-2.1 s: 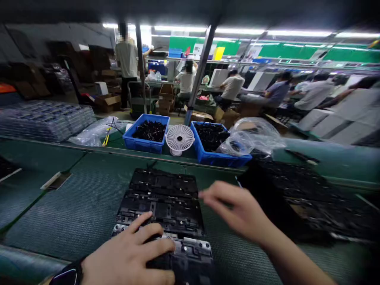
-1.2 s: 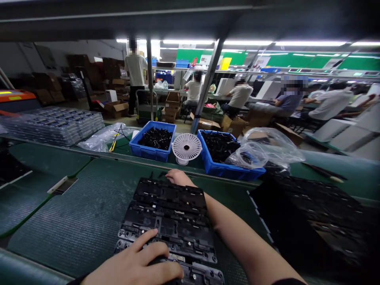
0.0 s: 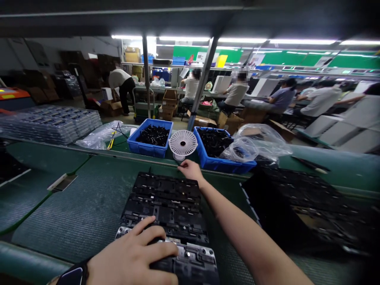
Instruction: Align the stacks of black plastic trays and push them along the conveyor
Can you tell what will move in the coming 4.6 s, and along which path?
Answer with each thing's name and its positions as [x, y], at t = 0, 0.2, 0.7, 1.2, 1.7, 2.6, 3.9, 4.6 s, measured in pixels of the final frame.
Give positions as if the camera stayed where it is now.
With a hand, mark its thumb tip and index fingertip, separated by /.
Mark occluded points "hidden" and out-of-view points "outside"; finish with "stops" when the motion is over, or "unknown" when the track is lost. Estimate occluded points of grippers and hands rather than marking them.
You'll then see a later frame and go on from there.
small black plastic clip: [179, 165] [192, 157] outside hidden hidden hidden hidden hidden
left hand: outside/[182, 284] outside outside outside outside [166, 254]/[181, 227] [172, 204]/[181, 190] [164, 201]/[174, 191]
right hand: [178, 165]/[181, 166] [192, 163]/[194, 158] outside outside outside [201, 243]/[189, 228] [196, 200]/[187, 193] [204, 202]/[195, 193]

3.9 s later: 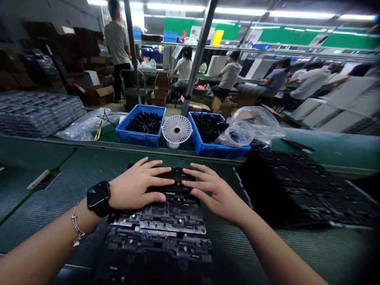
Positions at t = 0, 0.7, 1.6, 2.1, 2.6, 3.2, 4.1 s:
left hand: [166, 199]/[176, 182] [157, 196]/[168, 183] [131, 188]/[141, 176] [121, 188]/[133, 177] [126, 197]/[135, 177] [105, 232]/[122, 211] outside/[110, 274]
right hand: [193, 191]/[183, 184] [201, 192]/[191, 184] [154, 197]/[145, 181] unknown

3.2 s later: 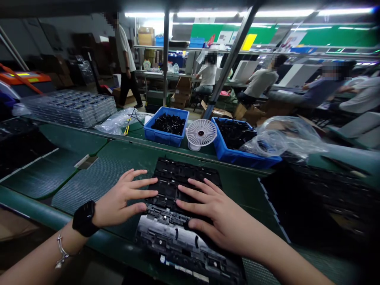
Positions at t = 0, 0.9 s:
left hand: [147, 206]/[159, 193] [139, 267]/[156, 235]
right hand: [190, 223]/[177, 204] outside/[161, 248]

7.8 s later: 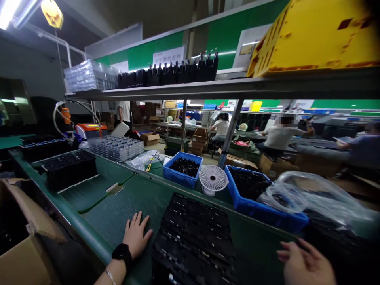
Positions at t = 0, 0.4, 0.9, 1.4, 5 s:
left hand: [150, 230]/[148, 216] [151, 221]/[150, 212] [180, 205]/[183, 195] [188, 211]/[192, 201] [180, 195]/[180, 204]
right hand: [289, 243]/[300, 240] [248, 242]/[251, 238] [219, 224]/[216, 212] [193, 212]/[188, 204] [222, 216]/[213, 220]

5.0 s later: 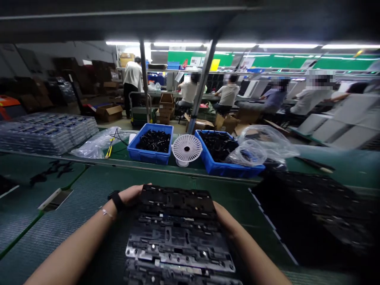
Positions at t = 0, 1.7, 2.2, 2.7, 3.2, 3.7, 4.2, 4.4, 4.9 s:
stack of black plastic trays: [177, 237] hidden hidden [129, 193] [127, 199] stops
left hand: [153, 185]/[154, 194] outside/[99, 254] outside/[98, 262] outside/[100, 268] outside/[98, 272] unknown

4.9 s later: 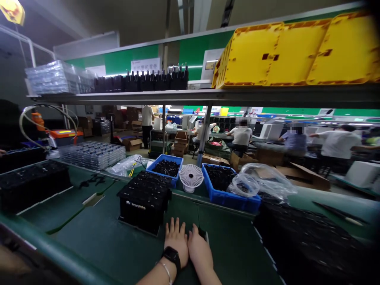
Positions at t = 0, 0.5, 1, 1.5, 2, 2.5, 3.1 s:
left hand: [186, 233]/[185, 223] [186, 241]/[182, 227] unknown
right hand: [191, 233]/[193, 224] [188, 243]/[190, 232] [187, 249]/[188, 236] [187, 248]/[188, 236] stops

